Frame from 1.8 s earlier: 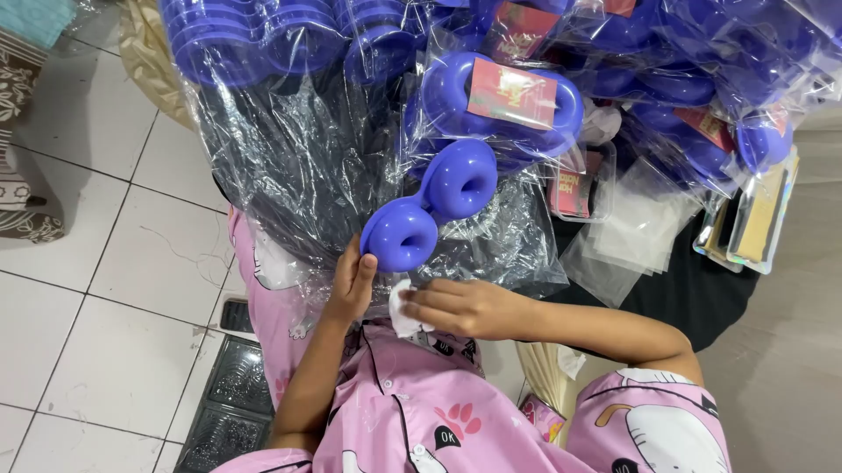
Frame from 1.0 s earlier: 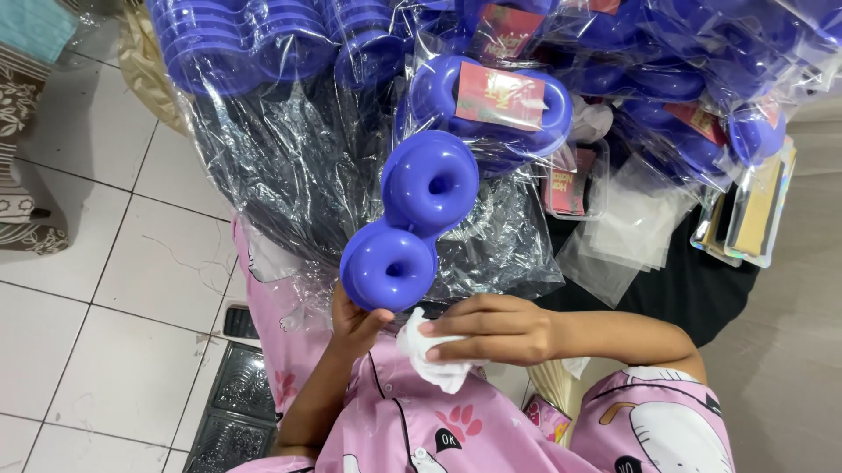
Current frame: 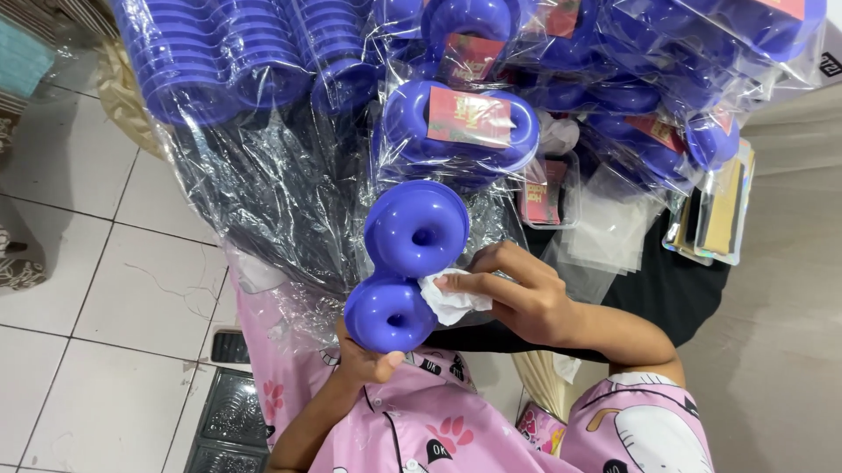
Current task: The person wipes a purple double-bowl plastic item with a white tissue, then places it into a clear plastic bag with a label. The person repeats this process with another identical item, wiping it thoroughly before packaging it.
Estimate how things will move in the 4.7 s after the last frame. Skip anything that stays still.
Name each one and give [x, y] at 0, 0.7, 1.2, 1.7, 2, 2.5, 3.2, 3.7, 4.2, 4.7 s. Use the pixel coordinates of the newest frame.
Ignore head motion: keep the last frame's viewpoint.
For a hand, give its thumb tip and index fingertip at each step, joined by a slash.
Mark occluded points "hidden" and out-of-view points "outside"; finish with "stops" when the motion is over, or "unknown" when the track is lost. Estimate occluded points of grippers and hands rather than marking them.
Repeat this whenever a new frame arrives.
purple double-bowl plastic mold: [405, 272] [395, 280] [385, 282] [403, 257] [418, 257] [432, 245] stops
white tissue: [453, 297] [443, 308] [449, 316] [488, 225] [488, 232] [491, 229] [438, 240] [432, 279] [428, 357] [398, 258]
left hand: [411, 351]/[388, 306] [380, 358]/[370, 341] [373, 357]/[357, 347] [390, 319]/[378, 299] [395, 306]/[372, 254] [424, 286]/[384, 219] [422, 287]/[394, 214] [419, 294]/[394, 214] [417, 287]/[390, 210] [416, 294]/[391, 215]
right hand: [466, 284]/[447, 280] [453, 304]/[433, 304] [455, 317]/[454, 316] [486, 223]/[474, 211] [493, 240]/[485, 226] [509, 240]/[496, 222] [451, 252]/[438, 247] [450, 297]/[440, 276] [440, 363]/[436, 358] [411, 284]/[405, 278]

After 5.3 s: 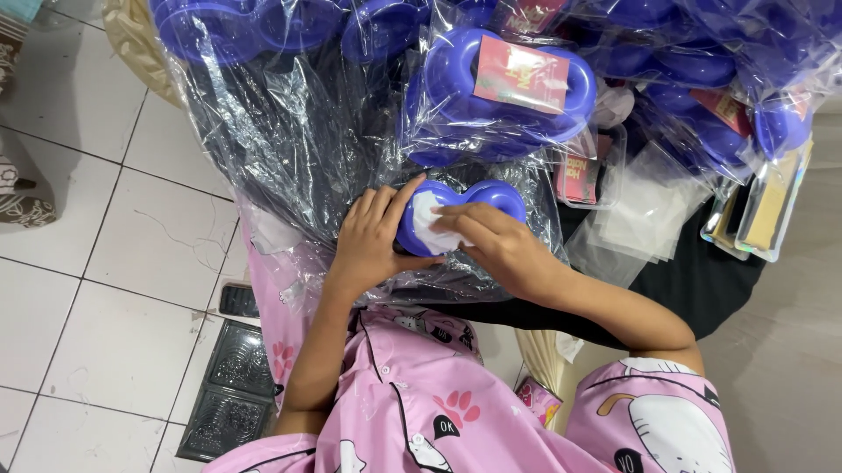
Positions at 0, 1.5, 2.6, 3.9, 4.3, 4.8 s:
white tissue: [434, 222] [507, 218] [436, 209] [502, 191] [492, 253] [502, 217]
right hand: [450, 237]/[435, 225] [504, 233]/[497, 199] [446, 224]/[430, 208] [536, 209]/[522, 206] [504, 262]/[504, 263] [509, 219]/[517, 218]

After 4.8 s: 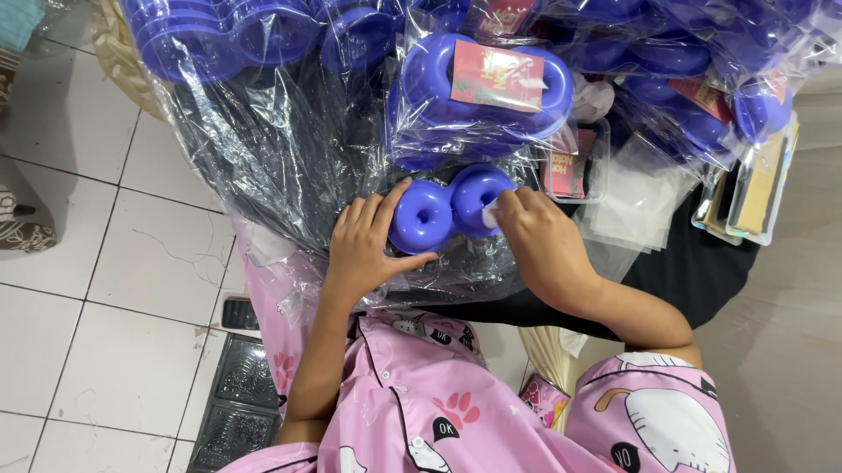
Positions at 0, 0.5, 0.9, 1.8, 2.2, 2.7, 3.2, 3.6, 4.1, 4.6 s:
purple double-bowl plastic mold: [451, 209] [447, 218] [440, 252] [434, 257] [447, 276] [449, 223] stops
white tissue: [491, 214] [538, 209] [551, 203] stops
clear plastic bag: [603, 252] [603, 252] [603, 252] [624, 230] [693, 241] [583, 250] [484, 251] [450, 246] [427, 254] [441, 253]
left hand: [437, 257]/[407, 182] [411, 244]/[406, 196] [395, 251]/[389, 204] [400, 289]/[388, 268] [405, 322]/[402, 316] [432, 286]/[428, 238] [426, 248]/[412, 181] [400, 245]/[376, 187] [401, 243]/[373, 194] [437, 252]/[410, 211]
right hand: [498, 215]/[506, 214] [547, 209]/[550, 205] [612, 167]/[613, 158] [606, 233]/[623, 226] [723, 240]/[693, 214] [655, 221]/[596, 181] [540, 193]/[442, 210] [565, 177]/[432, 214] [468, 240]/[440, 236] [450, 282]/[450, 262]

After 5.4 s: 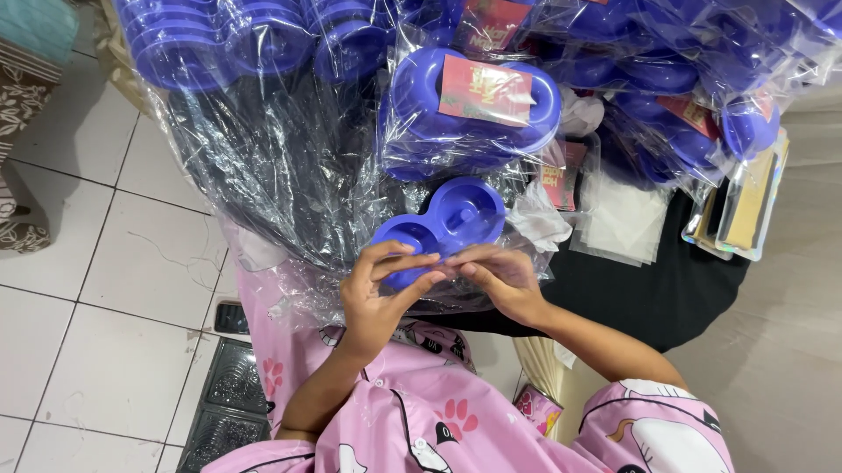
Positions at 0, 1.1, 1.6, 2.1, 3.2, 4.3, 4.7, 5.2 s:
purple double-bowl plastic mold: [435, 233] [435, 233] [435, 233] [435, 233] [438, 233] [502, 223] [471, 212] [481, 226]
clear plastic bag: [447, 260] [454, 227] [445, 226] [386, 243] [329, 277] [361, 280] [368, 292] [390, 304]
left hand: [440, 275]/[411, 249] [423, 269]/[399, 236] [425, 269]/[399, 241] [299, 233]/[275, 229] [262, 255]/[258, 233] [351, 268]/[336, 218] [372, 293]/[358, 228] [400, 313]/[384, 239]
right hand: [463, 267]/[449, 265] [458, 261]/[439, 261] [462, 258]/[442, 257] [472, 251]/[457, 250] [458, 259]/[442, 235] [538, 256]/[536, 234] [521, 239]/[511, 238] [523, 243]/[531, 244]

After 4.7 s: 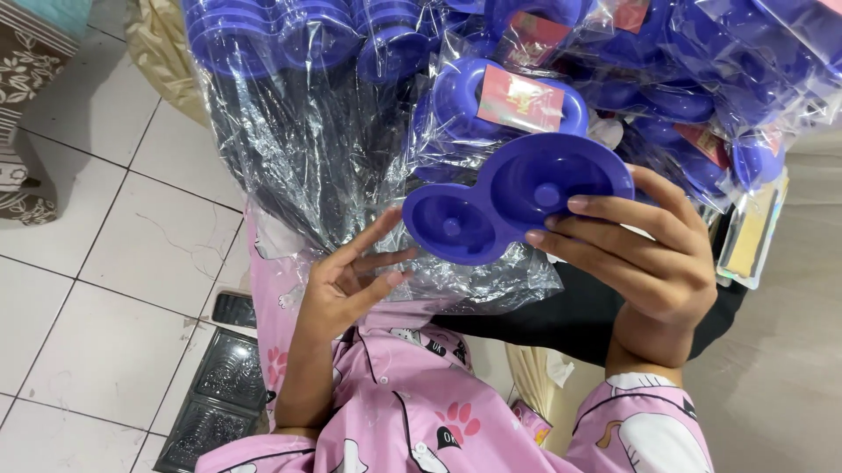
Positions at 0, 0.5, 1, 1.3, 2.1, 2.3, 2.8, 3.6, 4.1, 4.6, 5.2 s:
purple double-bowl plastic mold: [507, 204] [512, 219] [498, 216] [483, 220] [451, 246] [441, 264] [437, 266] [435, 264] [431, 258] [427, 253] [431, 246]
clear plastic bag: [392, 279] [411, 292] [415, 291] [413, 294] [419, 300] [419, 303] [420, 302] [424, 306] [421, 306] [421, 305] [424, 298]
left hand: [395, 279]/[387, 216] [419, 303]/[410, 229] [421, 294]/[416, 231] [422, 295]/[411, 221] [424, 293]/[413, 221] [434, 298]/[420, 223] [436, 289]/[414, 212] [437, 285]/[408, 213] [425, 280]/[395, 207] [426, 282]/[386, 203] [432, 272]/[395, 201]
right hand: [550, 233]/[542, 230] [550, 238]/[558, 240] [536, 229]/[541, 229] [537, 234]/[522, 230] [509, 250]/[485, 250] [501, 256]/[482, 274] [483, 232]/[473, 227] [481, 225]/[468, 219] [609, 233]/[642, 233] [455, 266]/[454, 229] [456, 250]/[469, 249]

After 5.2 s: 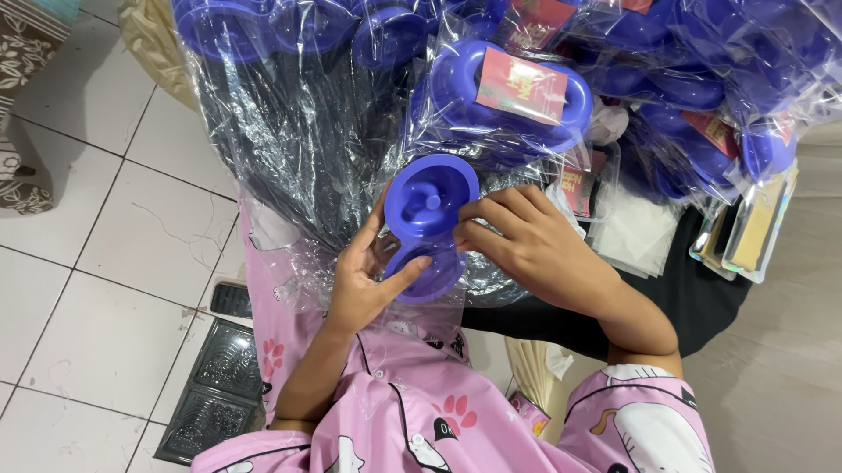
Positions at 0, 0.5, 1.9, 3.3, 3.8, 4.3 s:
purple double-bowl plastic mold: [429, 235] [427, 237] [424, 290] [442, 213] [436, 219] [402, 209]
clear plastic bag: [421, 289] [418, 288] [421, 267] [493, 216] [483, 217] [419, 209]
left hand: [431, 262]/[392, 189] [428, 256]/[396, 185] [432, 273]/[412, 198] [390, 265]/[354, 177] [380, 258]/[344, 175] [358, 261]/[331, 180]
right hand: [454, 239]/[469, 238] [451, 260]/[464, 250] [438, 283]/[451, 281] [586, 187]/[553, 186] [596, 162]/[542, 182] [601, 179]/[602, 166]

